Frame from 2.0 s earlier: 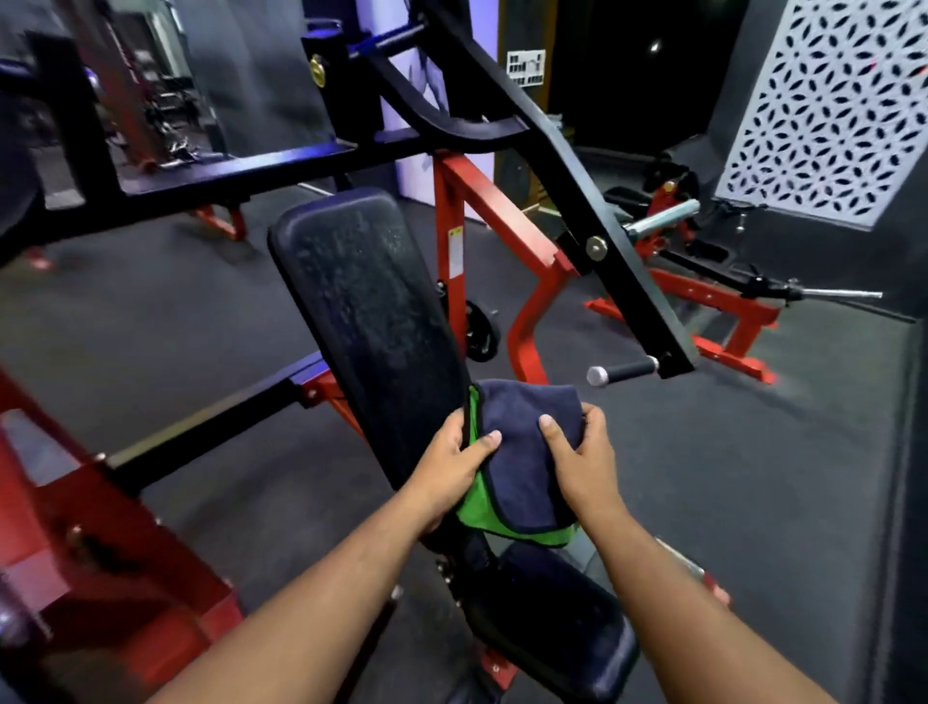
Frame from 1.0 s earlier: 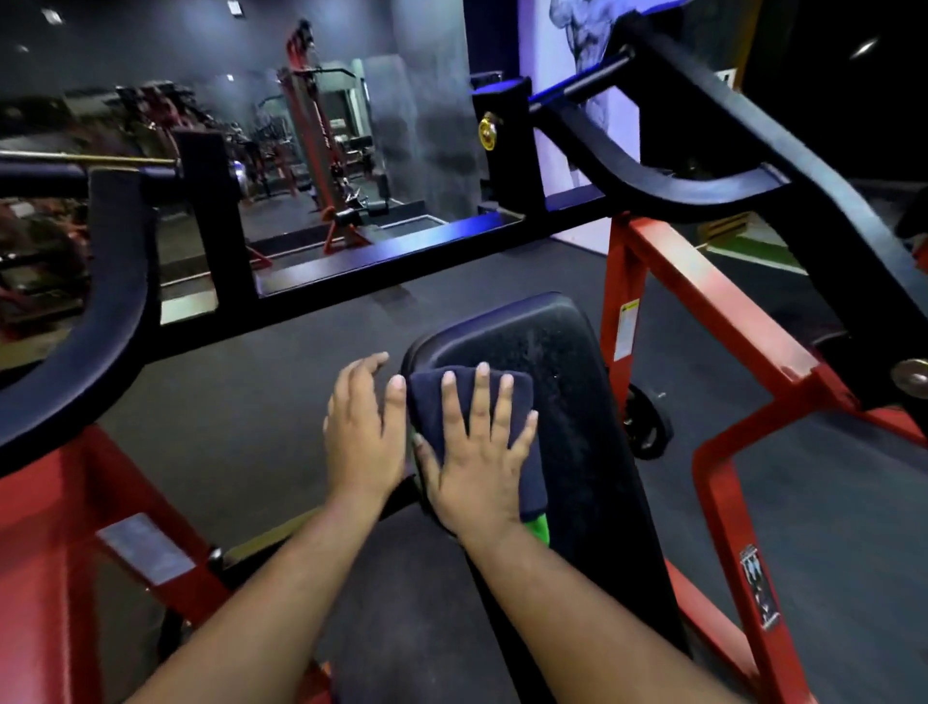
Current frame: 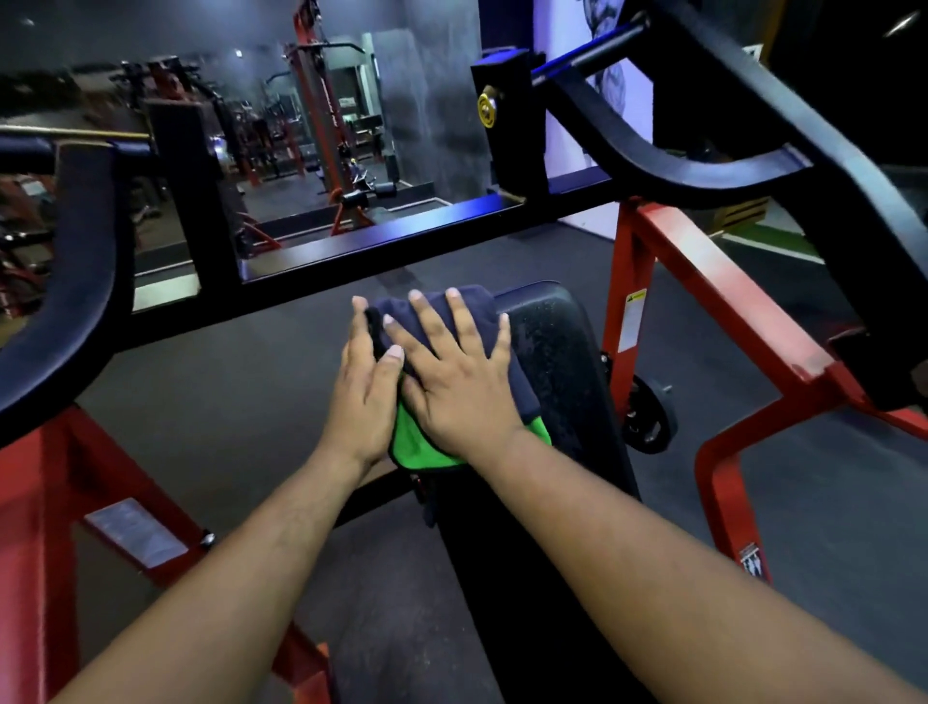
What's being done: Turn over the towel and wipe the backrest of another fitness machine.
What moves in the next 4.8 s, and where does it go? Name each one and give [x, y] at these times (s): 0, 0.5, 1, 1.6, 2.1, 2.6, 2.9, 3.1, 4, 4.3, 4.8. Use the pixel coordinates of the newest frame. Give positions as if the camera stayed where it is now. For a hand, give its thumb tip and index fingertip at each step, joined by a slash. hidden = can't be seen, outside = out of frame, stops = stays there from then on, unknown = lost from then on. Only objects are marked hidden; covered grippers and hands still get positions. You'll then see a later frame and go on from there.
dark blue and green towel: [454, 377] [500, 375] [534, 368] [575, 408] [582, 419] [578, 476] [509, 345] [518, 473] [447, 378] [476, 487] [560, 340]
left hand: [393, 352]/[360, 307] [438, 372]/[405, 310] [468, 372]/[437, 298] [473, 379]/[441, 306] [469, 377]/[438, 305] [470, 381]/[439, 308] [467, 376]/[427, 302] [445, 391]/[416, 320] [371, 411]/[336, 347] [404, 456]/[382, 384] [484, 415]/[470, 336]
right hand: [401, 376]/[392, 318] [462, 381]/[488, 324] [501, 378]/[497, 325] [548, 406]/[560, 358] [555, 417]/[573, 367] [542, 487]/[552, 431] [465, 340]/[479, 285] [474, 487]/[488, 430] [394, 409]/[382, 360] [437, 515]/[424, 469] [525, 330]/[526, 287]

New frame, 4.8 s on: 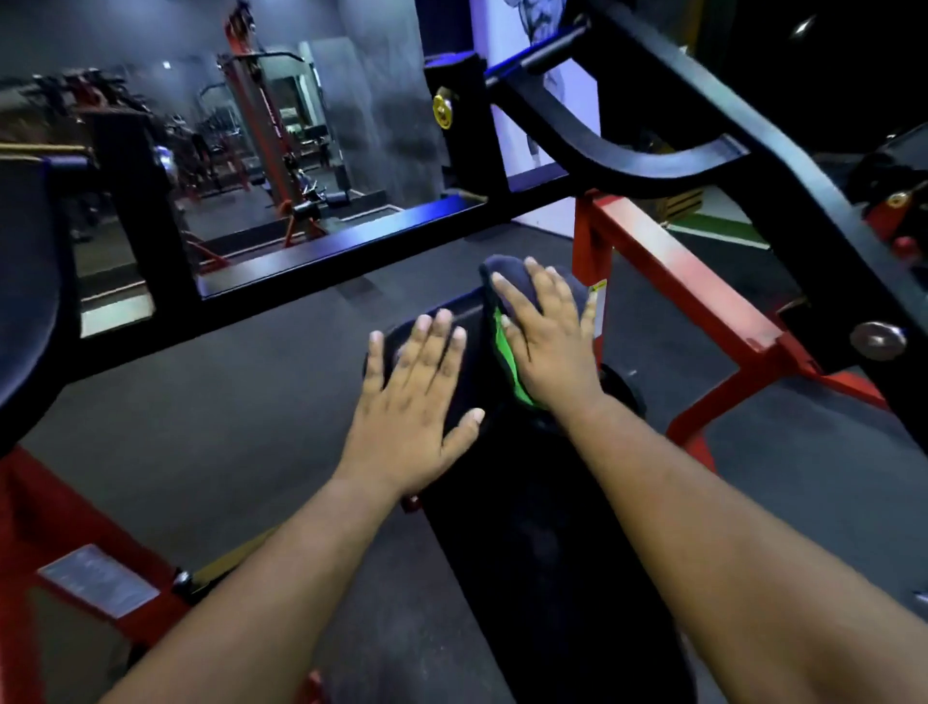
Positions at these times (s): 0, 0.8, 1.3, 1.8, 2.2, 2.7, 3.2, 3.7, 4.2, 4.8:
dark blue and green towel: [539, 331] [596, 488] [582, 542] [567, 580] [587, 659] [638, 600] [640, 618] [661, 653] [672, 673] [657, 692]
left hand: [473, 410]/[453, 333] [515, 429]/[514, 352] [517, 438]/[518, 360] [526, 473]/[541, 402] [533, 515]/[560, 449] [533, 513]/[562, 447] [540, 519]/[570, 454] [582, 596]/[616, 532] [585, 597]/[617, 532] [601, 630]/[639, 569]
right hand: [505, 323]/[501, 281] [570, 473]/[588, 428] [556, 517]/[583, 482] [537, 555]/[572, 519] [558, 636]/[593, 601] [621, 571]/[652, 547] [621, 590]/[653, 566] [640, 633]/[666, 608] [647, 648]/[674, 625] [630, 663]/[660, 637]

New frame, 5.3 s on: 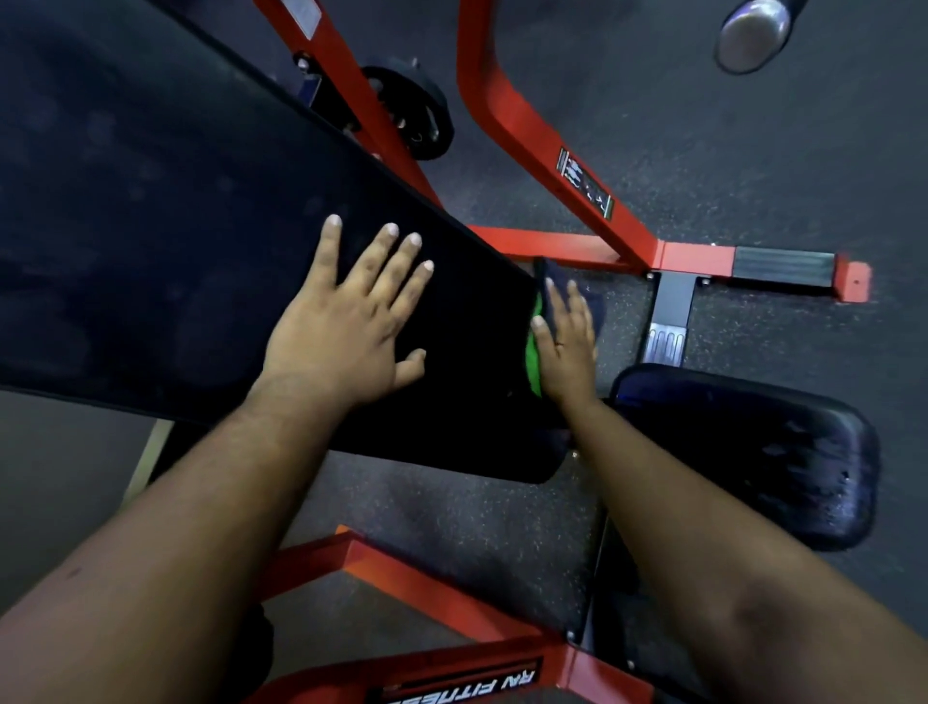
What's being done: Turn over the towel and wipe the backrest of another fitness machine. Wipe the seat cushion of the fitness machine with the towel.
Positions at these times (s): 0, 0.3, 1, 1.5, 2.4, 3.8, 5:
dark blue and green towel: [564, 327] [555, 430] [308, 311] outside outside [700, 355] [741, 408]
left hand: [432, 346]/[431, 251] [435, 350]/[434, 253] [159, 355]/[36, 244] outside outside [646, 369]/[601, 333] [748, 474]/[690, 475]
right hand: [540, 319]/[555, 285] [525, 420]/[549, 384] [246, 353]/[215, 274] outside outside [694, 311]/[604, 223] [724, 444]/[683, 426]

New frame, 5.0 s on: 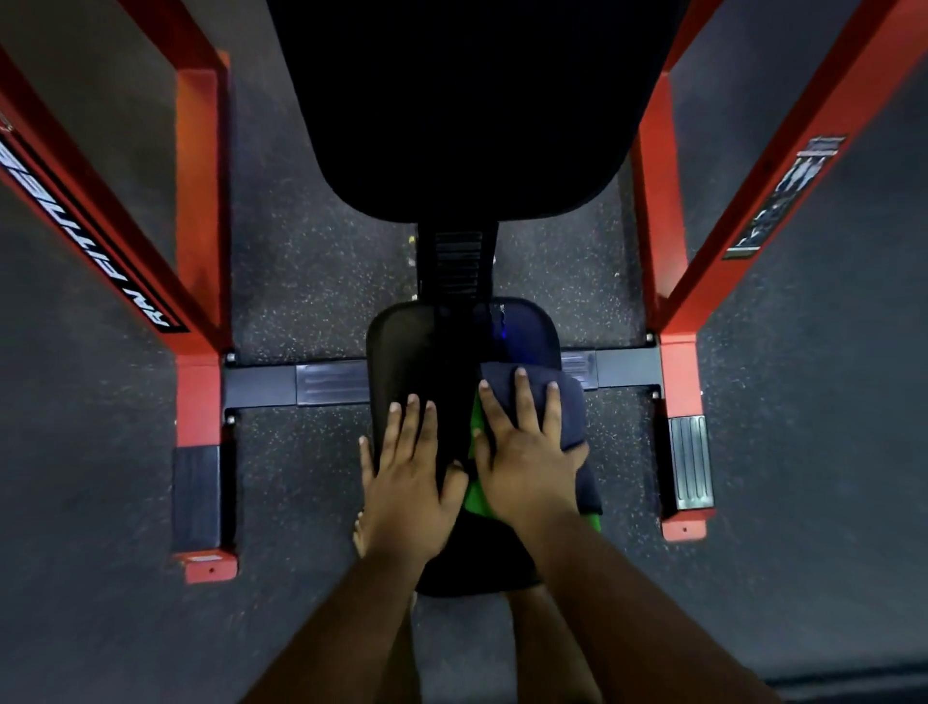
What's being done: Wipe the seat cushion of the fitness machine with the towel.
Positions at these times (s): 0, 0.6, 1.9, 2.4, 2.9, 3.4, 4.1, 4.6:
dark blue and green towel: [534, 440] [537, 364] [433, 376] [457, 503] [524, 516] [544, 467] [541, 358] [539, 355]
left hand: [452, 463]/[428, 404] [454, 459]/[430, 405] [423, 485]/[362, 437] [374, 495]/[334, 443] [414, 499]/[380, 444] [438, 471]/[398, 420] [450, 479]/[419, 417] [448, 476]/[418, 414]
right hand: [480, 431]/[488, 382] [501, 363]/[501, 322] [402, 393]/[386, 343] [398, 559]/[381, 508] [476, 555]/[473, 488] [494, 471]/[498, 424] [499, 336]/[502, 302] [500, 344]/[502, 306]

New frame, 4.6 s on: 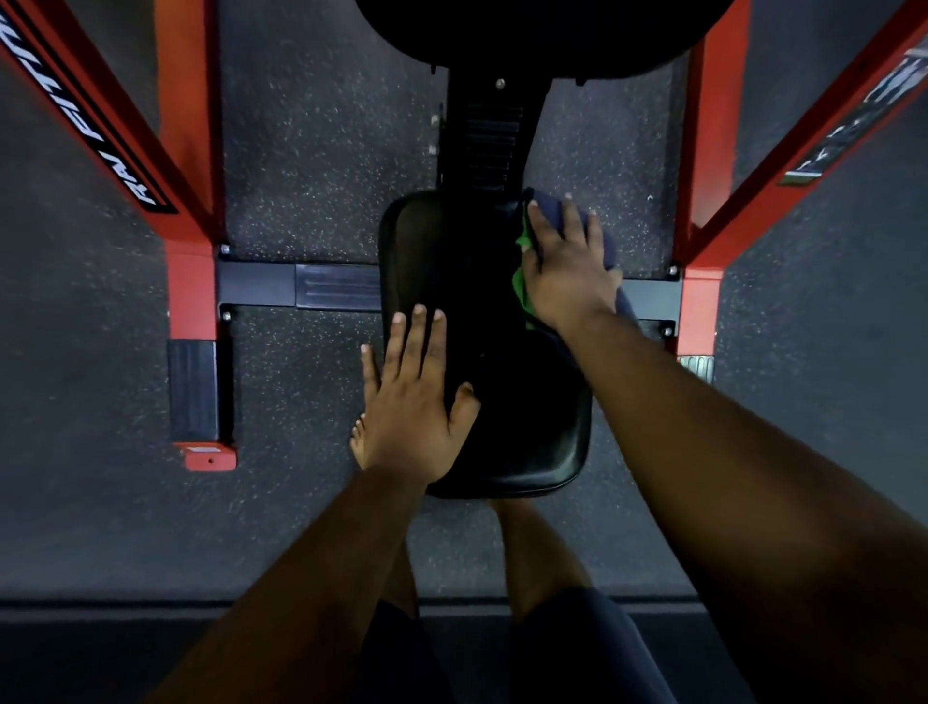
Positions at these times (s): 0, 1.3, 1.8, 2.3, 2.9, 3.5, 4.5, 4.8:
dark blue and green towel: [570, 266] [442, 344] [574, 394] [575, 328] [565, 272] [468, 260] outside hidden
left hand: [461, 383]/[434, 315] [344, 385]/[310, 329] [447, 406]/[424, 336] [470, 389]/[448, 323] [469, 392]/[448, 322] [406, 382]/[363, 315] [786, 690]/[673, 574] unknown
right hand: [529, 248]/[534, 205] [373, 384]/[356, 345] [528, 372]/[540, 323] [548, 311]/[562, 270] [510, 264]/[522, 222] [395, 262]/[402, 215] outside/[678, 586] unknown

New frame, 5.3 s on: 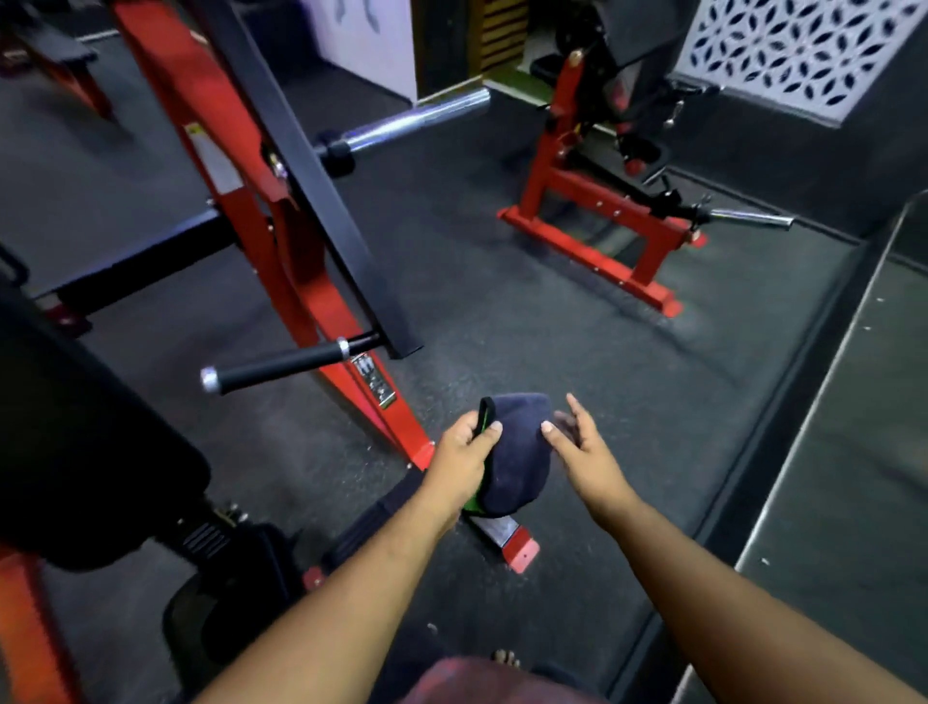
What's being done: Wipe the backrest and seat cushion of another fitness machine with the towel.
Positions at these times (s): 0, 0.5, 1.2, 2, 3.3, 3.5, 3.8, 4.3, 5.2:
dark blue and green towel: [510, 453] [561, 331] [667, 221] [654, 112] [592, 34] [575, 19] [575, 7] outside [604, 1]
left hand: [499, 426]/[504, 420] [574, 324]/[577, 321] [669, 168]/[684, 159] [629, 46]/[626, 51] [587, 12]/[589, 15] outside/[573, 2] outside outside outside
right hand: [541, 431]/[561, 398] [620, 346]/[621, 335] [685, 238]/[689, 217] [693, 136]/[704, 140] [601, 24]/[608, 20] [590, 7]/[594, 11] outside outside outside

